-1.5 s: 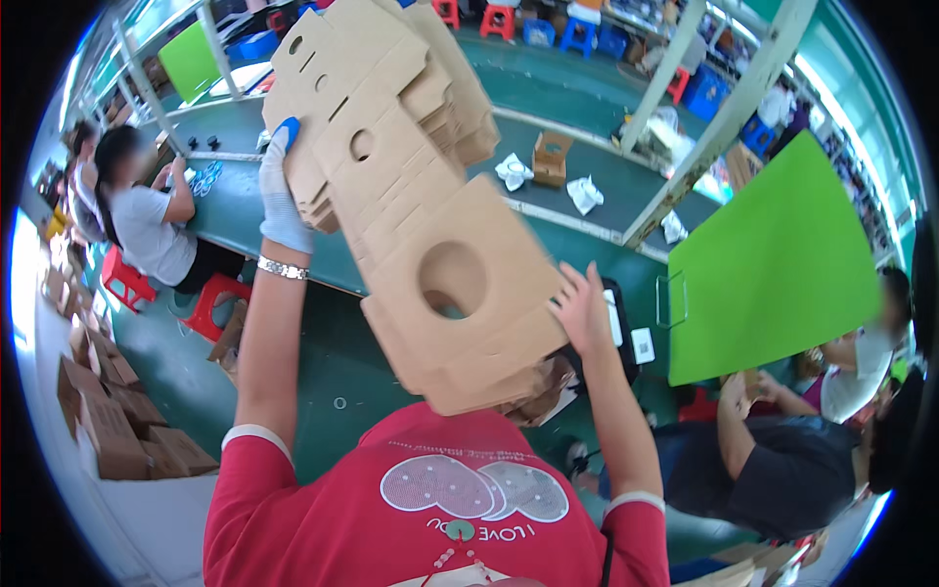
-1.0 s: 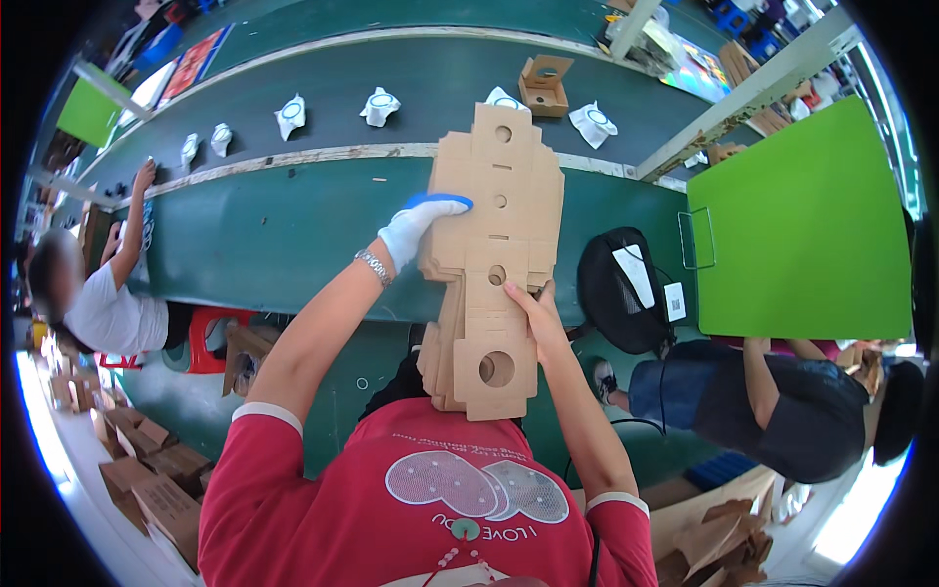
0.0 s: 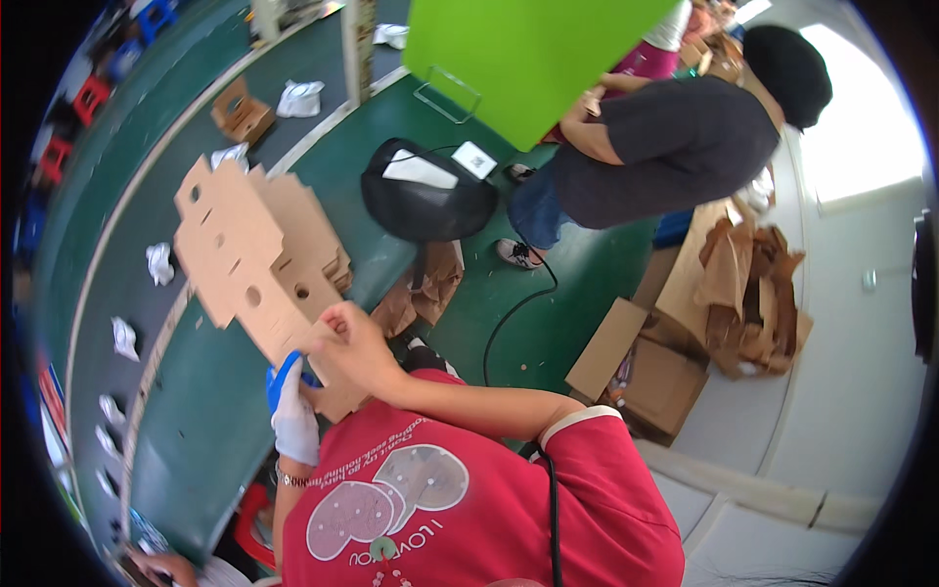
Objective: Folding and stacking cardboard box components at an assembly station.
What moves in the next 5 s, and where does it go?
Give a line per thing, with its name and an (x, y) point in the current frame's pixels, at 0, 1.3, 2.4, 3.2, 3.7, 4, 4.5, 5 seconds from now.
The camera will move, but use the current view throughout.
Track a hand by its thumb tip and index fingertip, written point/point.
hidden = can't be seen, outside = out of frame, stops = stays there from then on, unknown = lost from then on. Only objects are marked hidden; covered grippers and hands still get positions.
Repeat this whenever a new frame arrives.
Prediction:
die-cut cardboard folding box: (252, 286) (305, 321) (309, 362) (335, 368) (288, 234) (282, 253) (228, 331) (277, 350)
left hand: (296, 372)/(296, 356) (251, 316)/(244, 291) (258, 363)/(238, 332) (310, 365)/(303, 351) (274, 349)/(210, 303) (304, 372)/(252, 318) (243, 363)/(240, 316) (279, 393)/(278, 368)
right hand: (316, 342)/(323, 315) (310, 186)/(273, 223) (297, 306)/(297, 292) (309, 352)/(311, 332) (299, 276)/(298, 261) (286, 307)/(280, 279) (292, 373)/(291, 300) (303, 330)/(283, 316)

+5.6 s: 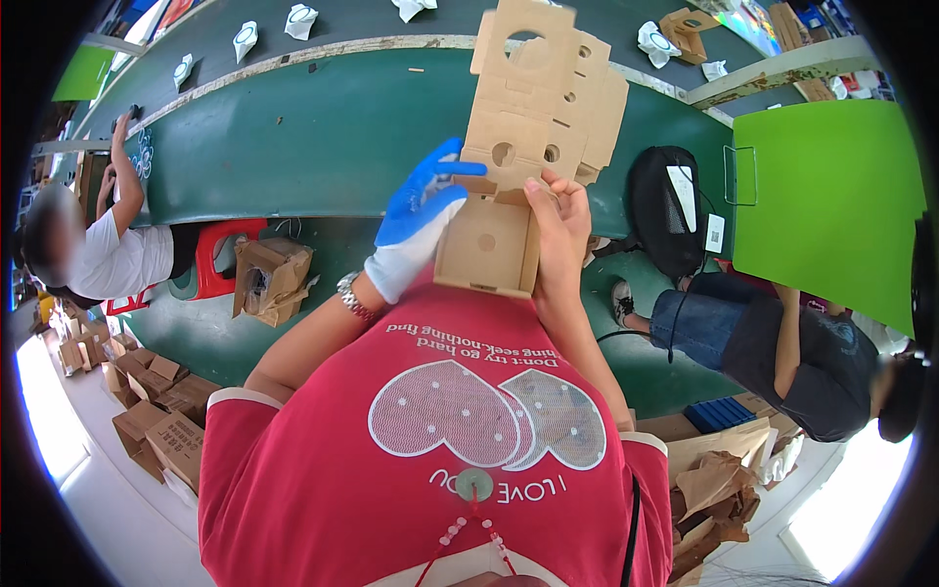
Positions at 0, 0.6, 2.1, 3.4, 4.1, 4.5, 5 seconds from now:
die-cut cardboard folding box: (499, 191) (483, 284) (537, 174) (542, 176) (585, 15) stops
die-cut cardboard folding box: hidden hidden hidden hidden hidden (544, 148) (569, 166)
left hand: (464, 192)/(471, 164) (455, 185)/(479, 208) (551, 209)/(540, 129) (518, 190)/(507, 158) (504, 46)/(488, 33) (506, 224)/(482, 191) (518, 156)/(537, 179)
right hand: (532, 188)/(537, 182) (513, 221)/(501, 211) (551, 178)/(569, 183) (548, 170)/(560, 158) (532, 239)/(573, 220) (529, 241)/(569, 217) (582, 213)/(573, 242)

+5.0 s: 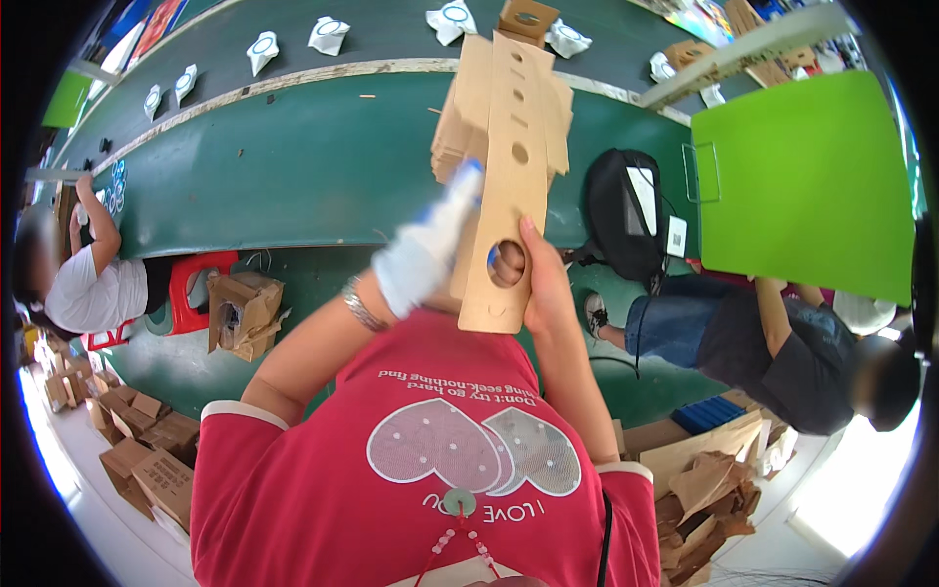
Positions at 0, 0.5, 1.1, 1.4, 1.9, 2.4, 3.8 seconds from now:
die-cut cardboard folding box: (511, 176) (482, 242) (480, 282) (484, 292) (496, 284) (486, 287) (408, 155)
left hand: (457, 171)/(481, 193) (445, 210)/(451, 200) (466, 221)/(464, 190) (461, 194)/(436, 159) (489, 251)/(476, 230) (484, 223)/(486, 203) (446, 212)/(448, 181)
right hand: (528, 222)/(521, 252) (560, 176)/(526, 161) (503, 210)/(489, 197) (521, 190)/(507, 192) (490, 244)/(485, 212) (521, 202)/(497, 186) (470, 242)/(505, 188)

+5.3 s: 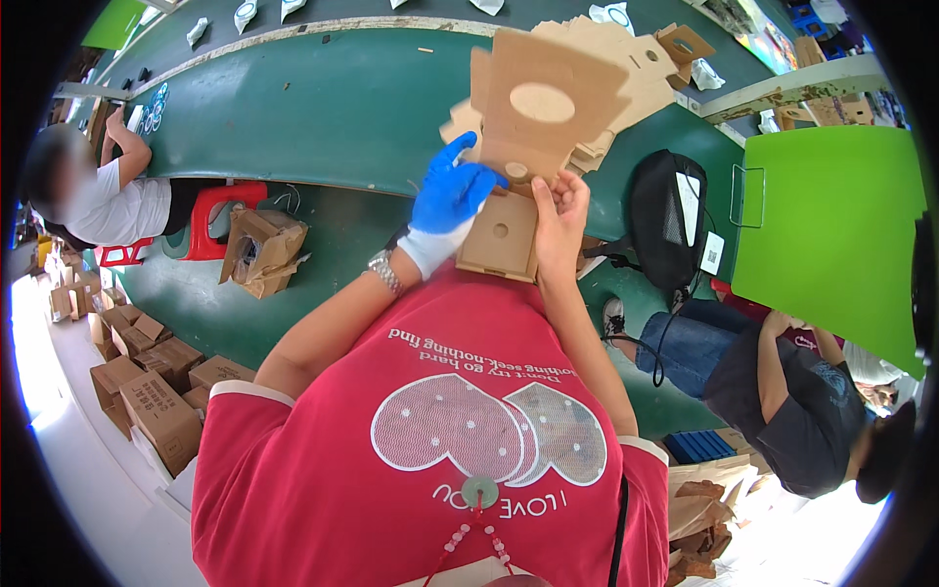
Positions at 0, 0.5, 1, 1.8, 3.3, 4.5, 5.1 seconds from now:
die-cut cardboard folding box: (514, 183) (506, 241) (511, 248) (560, 180) (521, 192) (516, 247) (511, 248)
left hand: (489, 181)/(499, 166) (468, 198)/(487, 192) (501, 204)/(497, 193) (563, 229)/(582, 118) (531, 218)/(518, 144) (527, 207)/(529, 193) (535, 210)/(526, 198)
right hand: (537, 180)/(551, 173) (550, 222)/(533, 212) (520, 218)/(533, 201) (548, 181)/(561, 181) (541, 180)/(557, 176) (549, 220)/(549, 203) (548, 237)/(553, 261)

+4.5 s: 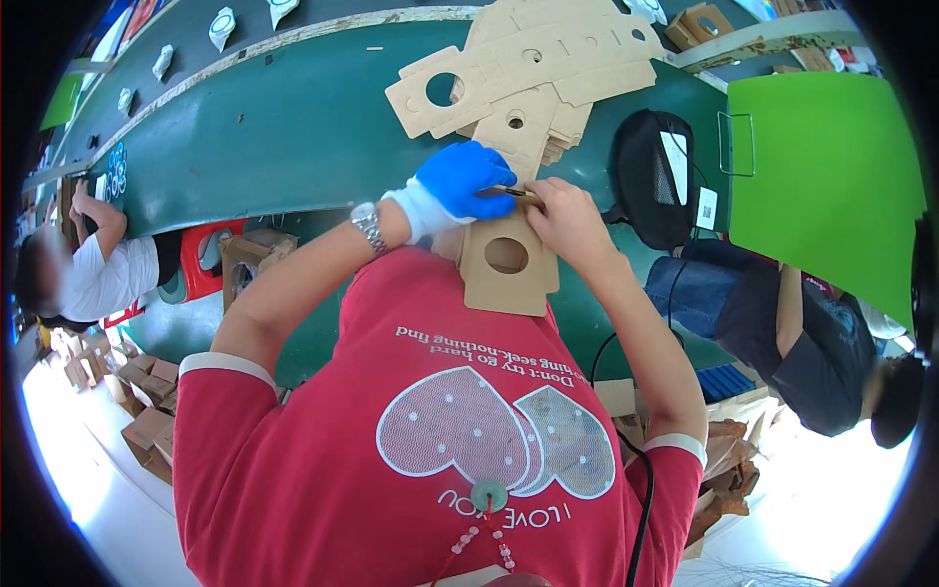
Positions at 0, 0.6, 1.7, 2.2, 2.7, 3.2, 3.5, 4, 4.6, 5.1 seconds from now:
die-cut cardboard folding box: (506, 242) (502, 245) (477, 230) (485, 225) (488, 180) outside stops
die-cut cardboard folding box: (528, 65) (528, 65) (528, 65) (528, 65) (528, 65) (528, 63) (522, 70) (544, 143) (545, 126) (497, 184)
left hand: (510, 202)/(509, 185) (518, 199)/(507, 188) (424, 219)/(424, 174) (476, 207)/(499, 170) (473, 154)/(472, 127) outside (404, 63)/(411, 70) (471, 218)/(478, 184) (489, 192)/(523, 188) (475, 138)/(483, 115)
right hand: (534, 208)/(532, 189) (536, 230)/(545, 251) (506, 199)/(522, 189) (516, 195)/(522, 183) (574, 160)/(547, 157) (449, 150)/(460, 95) (468, 134)/(452, 98) (579, 168)/(543, 163) (570, 170)/(535, 198) (674, 104)/(585, 67)

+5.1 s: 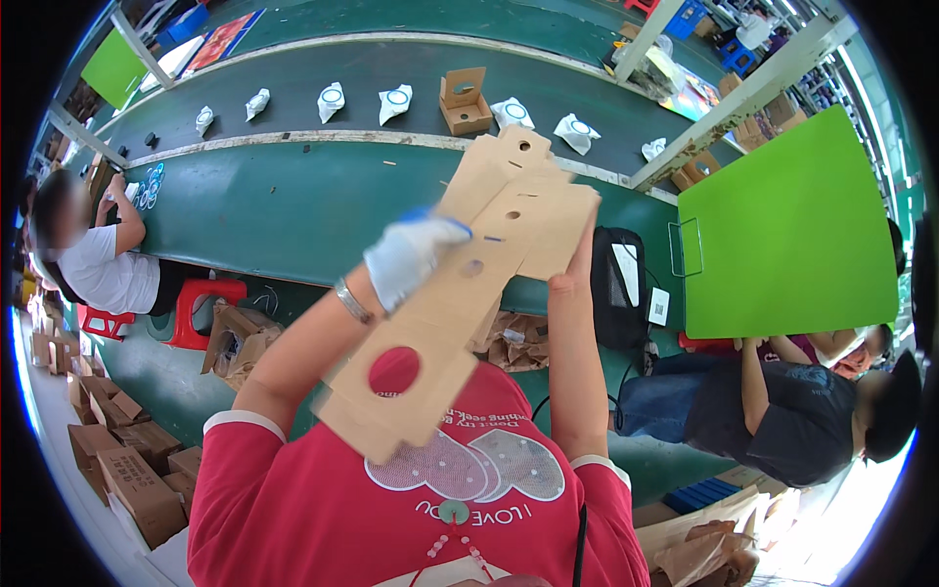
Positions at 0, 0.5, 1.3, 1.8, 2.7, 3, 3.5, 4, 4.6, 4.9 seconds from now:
die-cut cardboard folding box: (469, 279) (471, 300) (475, 317) (473, 316) (443, 217) (453, 232) (460, 261) (472, 272) (469, 267) (464, 279)
left hand: (454, 228)/(462, 215) (459, 248)/(449, 199) (457, 258)/(469, 238) (470, 274)/(464, 259) (457, 240)/(462, 219) (444, 234)/(461, 223) (432, 280)/(427, 240) (452, 282)/(457, 268) (452, 275)/(445, 239) (443, 278)/(439, 259)
right hand: (605, 203)/(540, 184) (512, 249)/(519, 203) (540, 266)/(494, 265) (478, 275)/(487, 255) (480, 278)/(513, 233) (487, 284)/(512, 247) (470, 305)/(487, 268) (476, 281)/(479, 277) (487, 267)/(498, 253) (474, 268)/(484, 266)

